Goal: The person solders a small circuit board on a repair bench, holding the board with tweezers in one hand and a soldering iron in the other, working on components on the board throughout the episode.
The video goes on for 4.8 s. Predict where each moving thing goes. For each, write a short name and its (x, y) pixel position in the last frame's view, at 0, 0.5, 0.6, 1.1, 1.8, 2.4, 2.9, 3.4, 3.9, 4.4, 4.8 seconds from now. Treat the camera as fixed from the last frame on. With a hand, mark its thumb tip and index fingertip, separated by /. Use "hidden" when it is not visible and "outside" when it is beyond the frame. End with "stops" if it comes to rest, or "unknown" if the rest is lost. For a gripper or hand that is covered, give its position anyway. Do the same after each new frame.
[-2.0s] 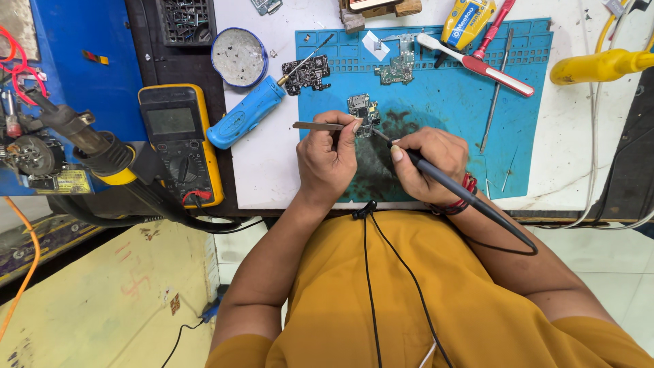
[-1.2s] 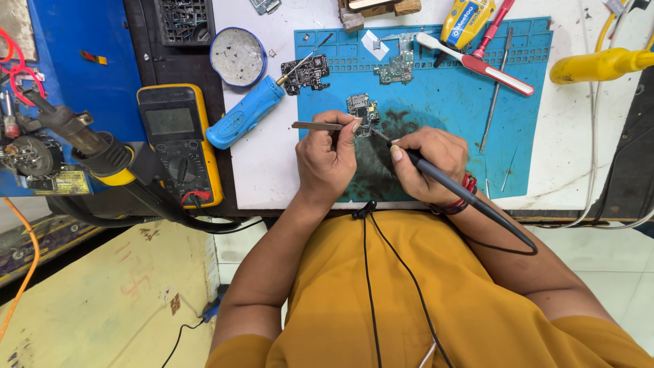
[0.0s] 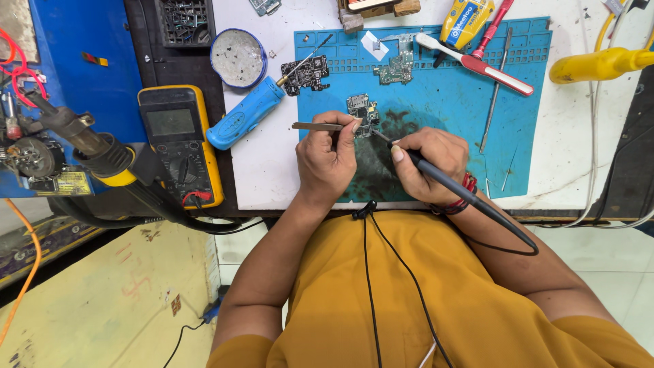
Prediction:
soldering iron with dark handle: (434, 173) (434, 173) (435, 172) (435, 172) (436, 172) (435, 172) (435, 165) (435, 150) (438, 153) (439, 158) (439, 159)
metal tweezers: (327, 127) (326, 127) (326, 127) (326, 127) (327, 127) (327, 128) (326, 120) (324, 104) (326, 108) (327, 116) (327, 118)
left hand: (356, 121)/(348, 119) (355, 122)/(347, 120) (356, 121)/(348, 119) (356, 121)/(349, 120) (356, 122)/(348, 120) (356, 122)/(348, 120) (355, 116)/(347, 114) (354, 102)/(348, 101) (355, 107)/(349, 104) (356, 113)/(348, 112) (357, 114)/(349, 112)
right hand: (396, 145)/(403, 148) (395, 146)/(402, 147) (398, 145)/(404, 147) (397, 144)/(404, 146) (398, 144)/(405, 146) (398, 144)/(404, 146) (398, 139)/(402, 141) (395, 125)/(399, 125) (398, 130)/(403, 131) stops

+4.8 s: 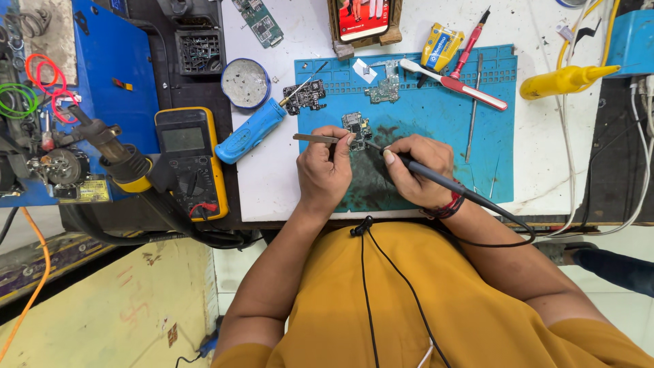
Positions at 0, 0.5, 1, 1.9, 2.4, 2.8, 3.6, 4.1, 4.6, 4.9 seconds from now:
soldering iron with dark handle: (428, 173) (428, 174) (428, 176) (429, 178) (433, 181) (391, 173) (411, 169) (419, 191) stops
right hand: (388, 152)/(393, 152) (389, 152)/(393, 152) (390, 154)/(393, 154) (390, 156)/(394, 156) (391, 155)/(394, 146) (375, 165)/(368, 130) (388, 149)/(406, 125) (383, 171)/(388, 167) stops

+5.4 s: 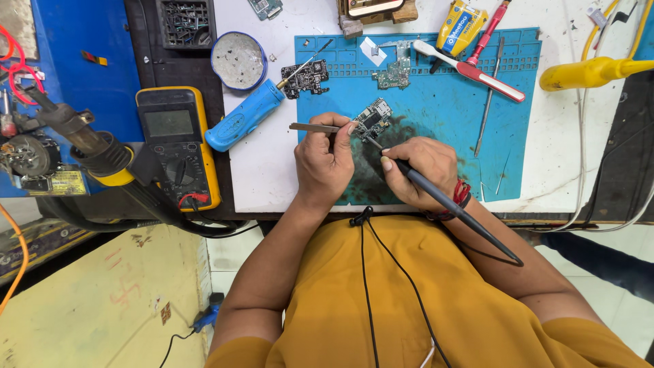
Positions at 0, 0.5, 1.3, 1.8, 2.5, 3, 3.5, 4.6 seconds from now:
soldering iron with dark handle: (422, 181) (421, 181) (422, 181) (423, 182) (397, 144) (387, 154) (387, 152) (433, 154)
metal tweezers: (324, 129) (324, 129) (323, 130) (323, 129) (311, 196) (304, 231) (306, 233) (301, 174)
left hand: (350, 124)/(343, 121) (349, 124)/(342, 121) (350, 125)/(342, 121) (350, 125)/(343, 122) (319, 199)/(313, 209) (308, 236)/(313, 237) (310, 246)/(313, 255) (323, 158)/(320, 139)
right hand: (385, 158)/(392, 154) (384, 159)/(391, 155) (384, 158)/(392, 154) (385, 156)/(393, 154) (361, 146)/(384, 104) (368, 145)/(368, 114) (365, 142)/(370, 110) (397, 129)/(404, 111)

